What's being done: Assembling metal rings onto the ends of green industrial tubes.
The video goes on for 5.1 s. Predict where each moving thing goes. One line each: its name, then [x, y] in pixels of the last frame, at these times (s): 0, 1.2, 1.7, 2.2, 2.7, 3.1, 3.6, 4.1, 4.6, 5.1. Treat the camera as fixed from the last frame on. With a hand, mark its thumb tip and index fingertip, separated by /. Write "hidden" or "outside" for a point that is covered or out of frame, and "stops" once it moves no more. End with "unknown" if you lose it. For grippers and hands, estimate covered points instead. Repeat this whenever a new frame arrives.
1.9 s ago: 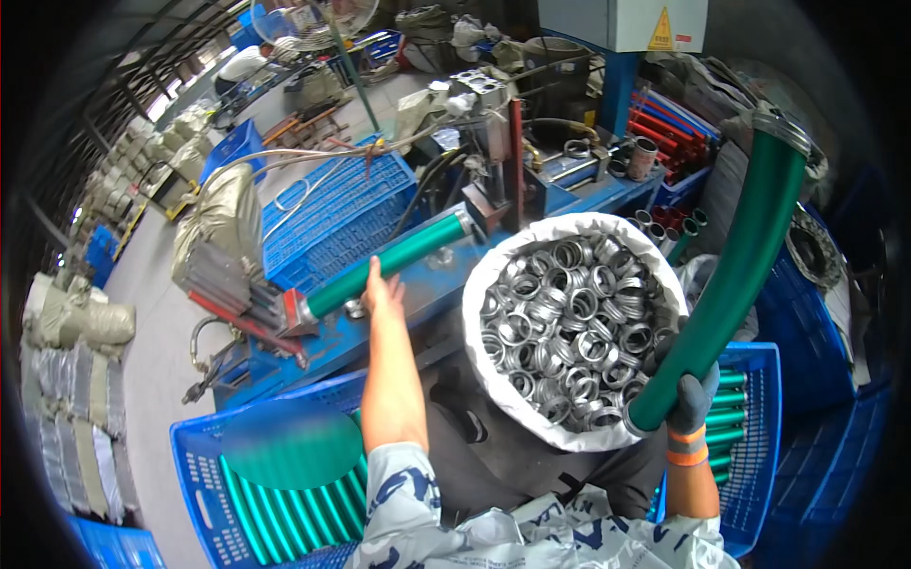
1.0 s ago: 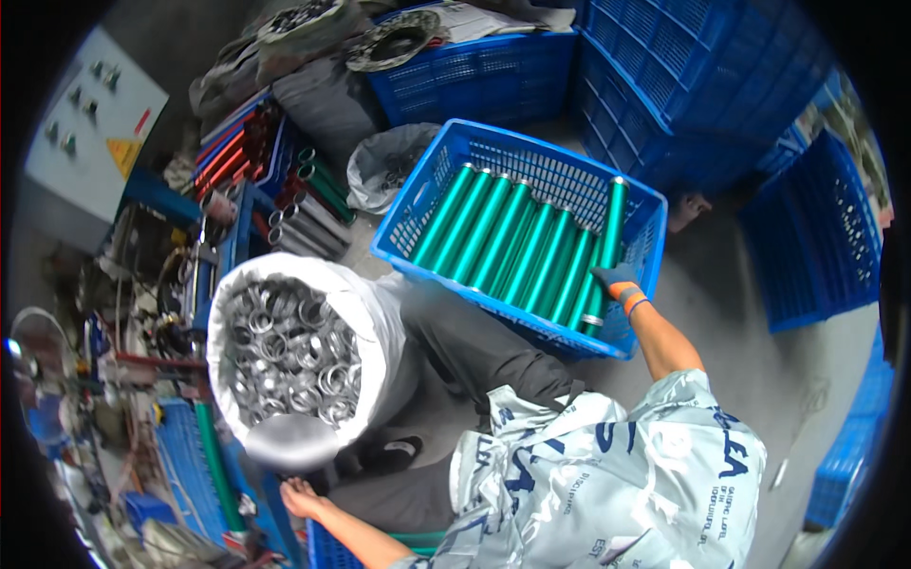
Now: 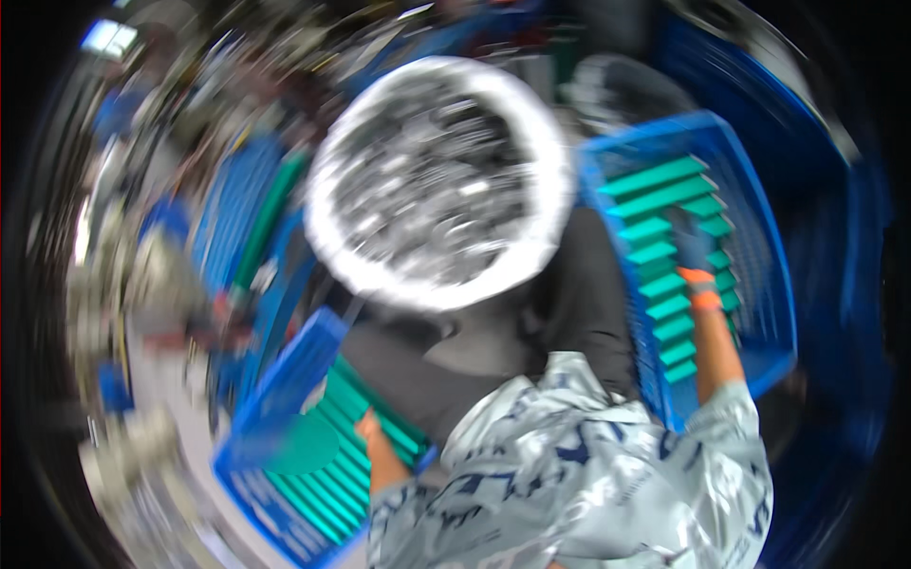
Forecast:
green tube: hidden [294, 405] [331, 365] [347, 360] [322, 338] [303, 343] [321, 364] [315, 371] [327, 369] [305, 364]
threaded metal ring: hidden [394, 228] [359, 252] [356, 280] [310, 263] [245, 285] [236, 447] [240, 462] [243, 460] [249, 446]
threaded metal ring: hidden hidden hidden hidden hidden [435, 262] [418, 261] [410, 271] [398, 276] [352, 277]
left hand: [371, 402]/[367, 411] [320, 398]/[297, 399] [330, 395]/[299, 370] [341, 398]/[315, 358] [336, 389]/[296, 359] [341, 384]/[305, 357] [282, 402]/[289, 371] [282, 409]/[286, 377] [296, 399]/[298, 371] [291, 392]/[295, 365]
right hand: [667, 227]/[667, 216] [401, 243]/[408, 226] [406, 231]/[398, 234] [402, 286]/[377, 251] [428, 271]/[423, 253] [434, 280]/[438, 266] [423, 264]/[414, 271] [411, 307]/[383, 224] [396, 308]/[370, 249] [350, 277]/[327, 242]

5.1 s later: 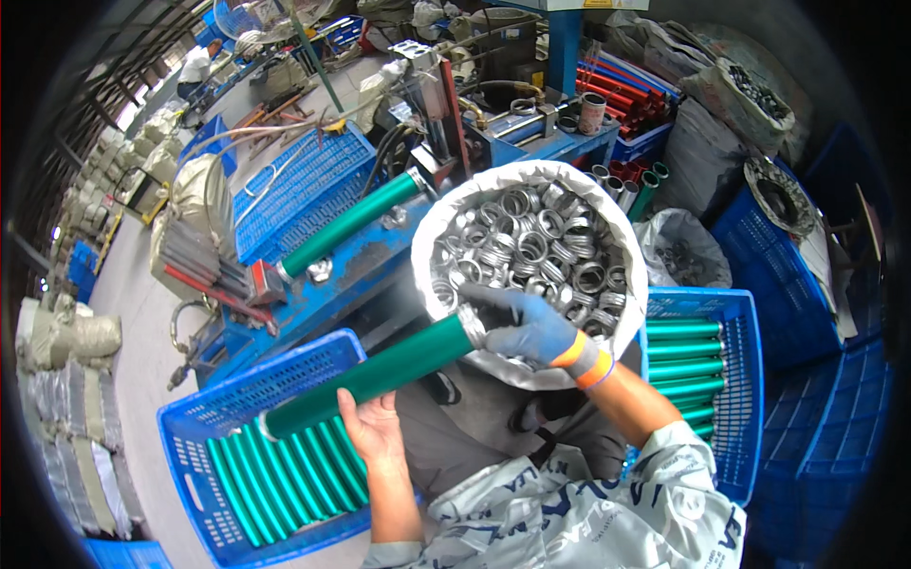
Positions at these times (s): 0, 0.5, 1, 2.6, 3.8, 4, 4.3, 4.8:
green tube with metal end rings: [349, 220] [348, 223] [466, 57] [673, 468] hidden hidden hidden hidden
green tube: [370, 377] [337, 379] [356, 229] stops
green tube: hidden hidden hidden hidden [304, 422] [281, 396] [373, 355] [427, 390]
threaded metal ring: [265, 425] [246, 424] [258, 269] hidden [294, 274] stops
threaded metal ring: [471, 326] [387, 309] [425, 168] hidden [429, 185] stops
left hand: [342, 395]/[354, 372] [307, 397]/[319, 378] [338, 234]/[345, 230] [350, 375]/[344, 376] [356, 435]/[341, 426] [312, 396]/[295, 389] [372, 396]/[348, 363] [406, 421]/[404, 382]
right hand: [490, 329]/[471, 286] [379, 207]/[372, 190] [474, 135]/[486, 92] [624, 480]/[626, 480] [526, 357]/[502, 327] [525, 355]/[508, 334] [537, 356]/[529, 340] [545, 351]/[529, 323]

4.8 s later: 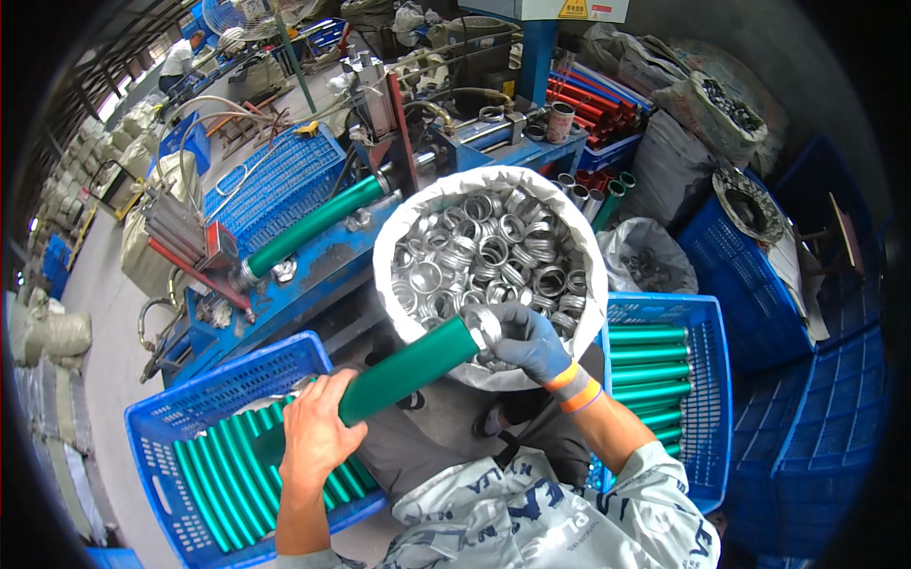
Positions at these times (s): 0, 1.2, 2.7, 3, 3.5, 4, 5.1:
green tube: [316, 223] [316, 223] [295, 230] [322, 215] [551, 83] [679, 217] [727, 428]
green tube: [377, 387] [282, 382] [276, 376] [279, 387] [307, 219] stops
threaded metal ring: [249, 269] [249, 269] [227, 261] [243, 252] [383, 165] [703, 85] [782, 385]
threaded metal ring: [383, 184] [383, 184] hidden [384, 169] [448, 225] [569, 341] hidden
threaded metal ring: [481, 327] [201, 311] [214, 444] [209, 446] [223, 269] [241, 278] hidden
threaded metal ring: hidden [466, 305] [325, 306] [331, 320] [398, 172] [384, 181] hidden
left hand: [357, 418]/[354, 378] [326, 415]/[305, 370] [247, 409]/[262, 388] [255, 414]/[268, 397] [297, 217]/[303, 219] [298, 219]/[308, 226] [293, 220]/[316, 230]
right hand: [494, 348]/[477, 320] [467, 311]/[469, 317] [311, 201]/[312, 169] [345, 193]/[335, 183] [480, 187]/[494, 142] [610, 310]/[612, 282] [690, 443]/[695, 441]

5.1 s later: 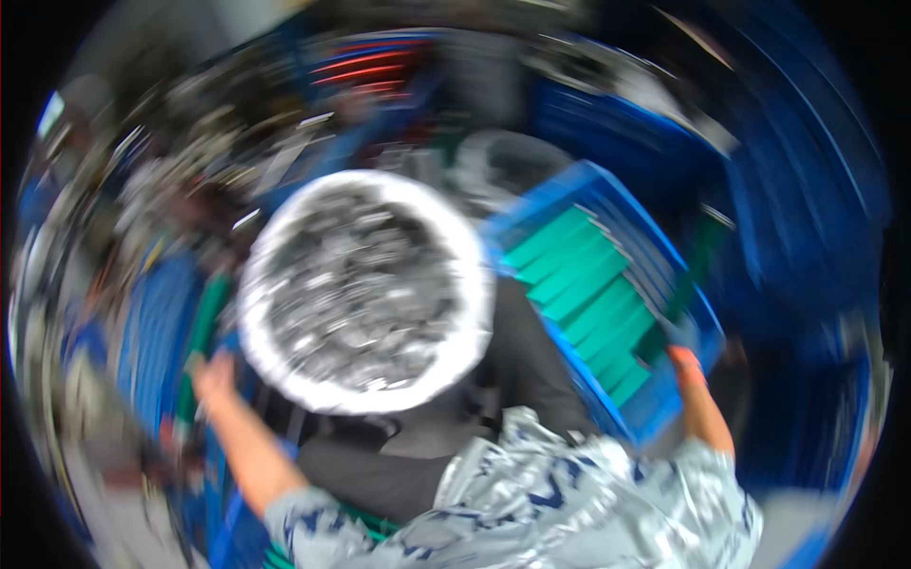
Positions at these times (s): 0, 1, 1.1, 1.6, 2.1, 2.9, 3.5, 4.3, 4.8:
green tube: hidden hidden hidden outside outside outside outside [264, 470] [348, 460]
left hand: [200, 352]/[223, 347] [340, 538]/[331, 549] [362, 544]/[347, 565] outside outside outside outside [292, 498]/[262, 492] [348, 498]/[317, 467]
right hand: [661, 317]/[665, 312] [596, 281]/[596, 266] [578, 251]/[579, 229] [428, 345]/[410, 326] [419, 354]/[410, 336] [433, 337]/[430, 331] [420, 367]/[427, 356] [377, 341]/[350, 337] [382, 337]/[371, 327]

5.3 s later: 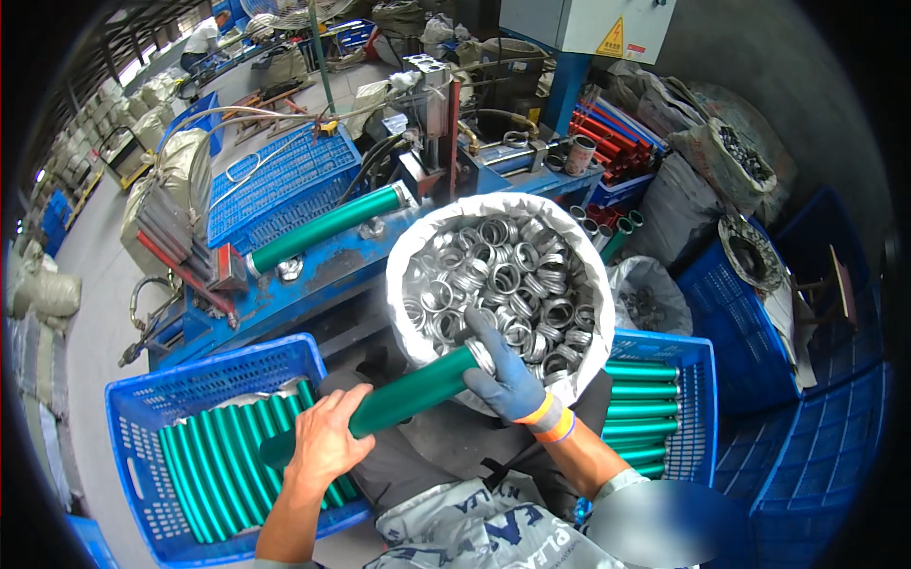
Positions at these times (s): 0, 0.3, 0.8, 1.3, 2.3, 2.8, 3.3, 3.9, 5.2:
green tube: [325, 225] [325, 225] [325, 225] [325, 225] [325, 225] [325, 225] [325, 225] [311, 232] [690, 259]
green tube: [384, 405] [371, 403] [278, 389] [371, 422] [344, 438] [345, 404] [335, 396] [264, 368] [326, 219]
threaded metal ring: [252, 263] [252, 263] [252, 263] [252, 263] [252, 263] [252, 263] [252, 263] [243, 267] [708, 132]
threaded metal ring: [401, 195] [401, 195] [401, 195] [401, 195] [401, 195] [401, 195] [401, 195] [388, 193] [628, 399]
threaded metal ring: [481, 356] [440, 346] [218, 304] [298, 368] [219, 386] [231, 435] [219, 438] [202, 440] [248, 264]
threaded metal ring: hidden hidden hidden hidden [442, 331] [460, 354] [447, 346] [320, 301] [403, 190]
left hand: [367, 434]/[367, 388] [363, 436]/[354, 395] [340, 426]/[320, 396] [245, 385]/[296, 327] [322, 427]/[338, 410] [302, 419]/[319, 396] [309, 411]/[317, 387] [242, 400]/[259, 379] [316, 217]/[322, 229]
right hand: [466, 379]/[474, 314] [456, 328]/[454, 272] [436, 333]/[428, 281] [445, 482]/[441, 430] [449, 354]/[446, 319] [456, 335]/[438, 321] [454, 362]/[441, 321] [342, 217]/[341, 192] [656, 337]/[672, 310]

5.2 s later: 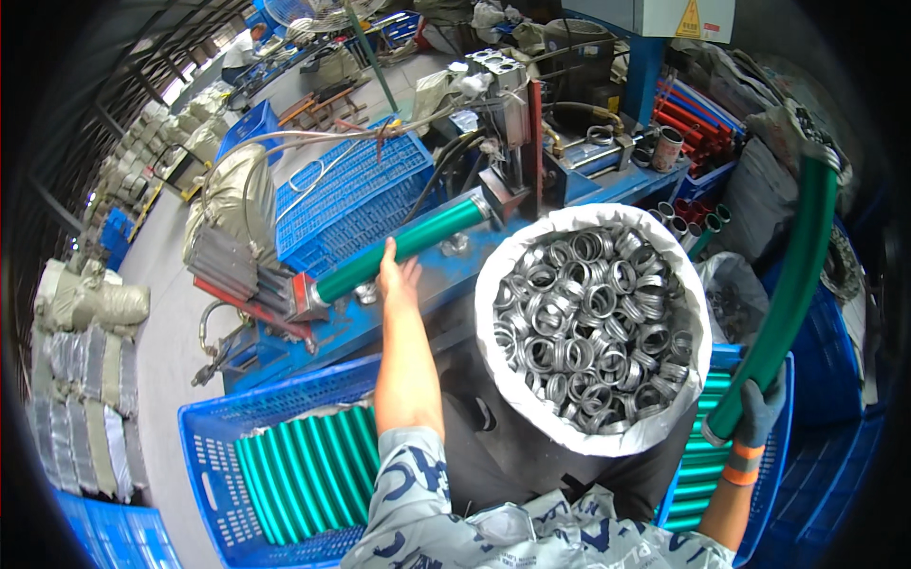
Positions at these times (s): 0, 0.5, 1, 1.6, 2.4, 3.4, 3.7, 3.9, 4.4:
green tube: [790, 292] [735, 524] [685, 556] [727, 455] hidden hidden hidden hidden hidden
green tube: hidden hidden hidden hidden hidden [398, 454] [410, 455] [371, 451] [497, 456]
threaded metal ring: [820, 154] [792, 494] [732, 547] [775, 450] hidden hidden hidden hidden hidden
threaded metal ring: [713, 432] [675, 547] [633, 559] [674, 455] hidden hidden hidden hidden hidden
threaded metal ring: hidden hidden hidden hidden hidden hidden hidden [605, 376] [621, 388]
left hand: [387, 239]/[395, 248] [379, 231]/[391, 243] [412, 322]/[413, 326] [441, 299]/[441, 306] [365, 426]/[349, 427] [419, 470]/[403, 473] [420, 469]/[405, 471] [405, 473]/[391, 466] [488, 478]/[495, 430]
right hand: [751, 385]/[769, 351] [709, 527]/[715, 530] [657, 545]/[658, 554] [708, 448]/[700, 461] [749, 406]/[752, 396] [616, 422]/[626, 408] [610, 401]/[606, 392] [627, 386]/[607, 353] [646, 376]/[623, 359]

